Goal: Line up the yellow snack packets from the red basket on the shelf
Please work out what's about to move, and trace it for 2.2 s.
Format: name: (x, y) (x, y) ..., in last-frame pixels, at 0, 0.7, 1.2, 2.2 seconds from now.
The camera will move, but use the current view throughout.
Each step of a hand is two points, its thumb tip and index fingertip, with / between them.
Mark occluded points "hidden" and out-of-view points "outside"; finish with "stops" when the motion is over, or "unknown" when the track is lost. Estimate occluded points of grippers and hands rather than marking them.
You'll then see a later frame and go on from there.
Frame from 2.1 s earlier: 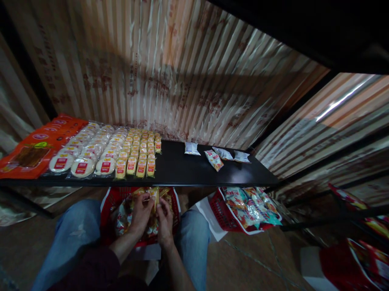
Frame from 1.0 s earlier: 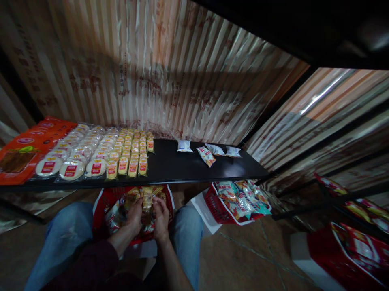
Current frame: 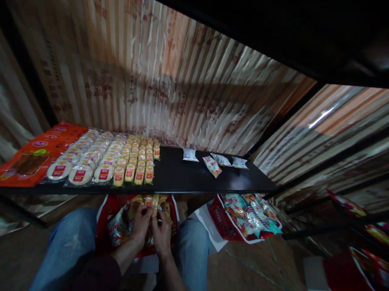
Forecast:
yellow snack packet with red label: (155, 205) (158, 205) (160, 205) (166, 196)
right hand: (154, 214)/(153, 209) (160, 212)/(162, 204) (160, 212)/(162, 205) (167, 204)/(169, 197)

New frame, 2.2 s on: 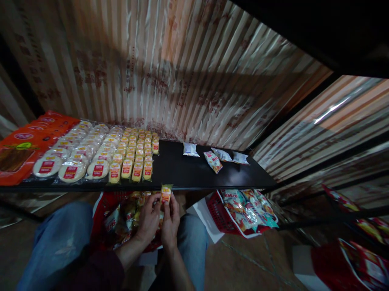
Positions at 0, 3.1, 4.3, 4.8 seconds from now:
yellow snack packet with red label: (166, 194) (158, 148) stops
left hand: (159, 202)/(163, 197) (166, 156)/(168, 153) (165, 160)/(166, 155) (165, 161)/(163, 156)
right hand: (168, 202)/(170, 194) (162, 155)/(160, 154) (164, 158)/(161, 155) (164, 159)/(161, 155)

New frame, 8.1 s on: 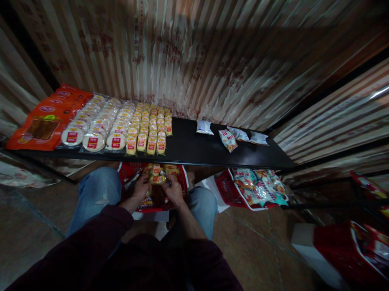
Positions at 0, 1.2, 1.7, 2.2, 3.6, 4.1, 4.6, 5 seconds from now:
yellow snack packet with red label: (157, 179) (164, 180) (167, 177) (167, 176) (161, 180) (161, 183) (160, 176) (166, 175)
left hand: (153, 182)/(151, 177) (163, 186)/(159, 184) (164, 183)/(163, 180) (162, 181)/(162, 177) (156, 181)/(162, 184) (155, 184)/(162, 184) unknown
right hand: (164, 183)/(164, 175) (169, 178)/(169, 175) (170, 180)/(168, 177) (171, 180)/(168, 177) (171, 180)/(170, 179) (171, 181)/(169, 179) (166, 182)/(165, 179) (166, 181)/(164, 177)

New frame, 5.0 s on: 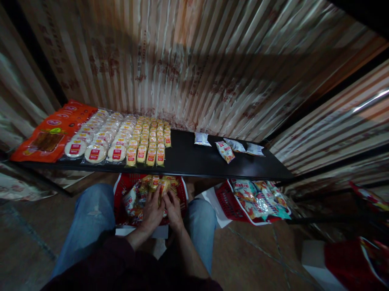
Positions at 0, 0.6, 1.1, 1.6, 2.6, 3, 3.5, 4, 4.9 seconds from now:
yellow snack packet with red label: (164, 187) (168, 186) (174, 183) (179, 165) (174, 145) (172, 144) stops
left hand: (164, 199)/(162, 187) (166, 198)/(166, 184) (168, 196)/(171, 183) (175, 175)/(177, 165) unknown
right hand: (164, 193)/(163, 189) (172, 190)/(172, 184) (175, 189)/(177, 181) (179, 171)/(181, 164) (176, 152)/(176, 147) (174, 151)/(175, 146) unknown

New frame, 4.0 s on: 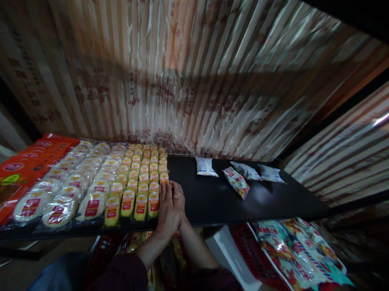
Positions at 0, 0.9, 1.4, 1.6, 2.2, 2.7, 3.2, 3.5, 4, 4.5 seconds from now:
yellow snack packet with red label: hidden hidden hidden hidden (148, 238) (148, 236) (144, 243) (146, 252) (154, 261) (153, 278)
left hand: (184, 190)/(182, 178) (175, 196)/(169, 184) (179, 211)/(177, 198) (176, 236)/(178, 219) (135, 261)/(142, 249) (146, 243)/(146, 232) (143, 250)/(147, 244) (146, 258)/(148, 245) (151, 261)/(153, 250) (149, 256)/(152, 249)
right hand: (169, 192)/(165, 186) (171, 190)/(169, 179) (177, 202)/(173, 192) (174, 222)/(168, 208) (156, 253)/(151, 239) (154, 254)/(150, 236) (154, 253)/(151, 237) (155, 256)/(152, 245) (157, 275)/(159, 252) (157, 283)/(158, 258)

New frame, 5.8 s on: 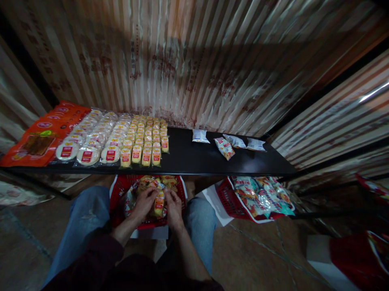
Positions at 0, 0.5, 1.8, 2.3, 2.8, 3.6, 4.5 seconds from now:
yellow snack packet with red label: (159, 204) (157, 201) (161, 191) (159, 189) (158, 195) stops
left hand: (157, 191)/(160, 193) (156, 188)/(156, 189) (159, 187)/(156, 187) (158, 188)/(156, 186) (156, 190)/(157, 189) (156, 190)/(158, 189) (161, 196)/(159, 187)

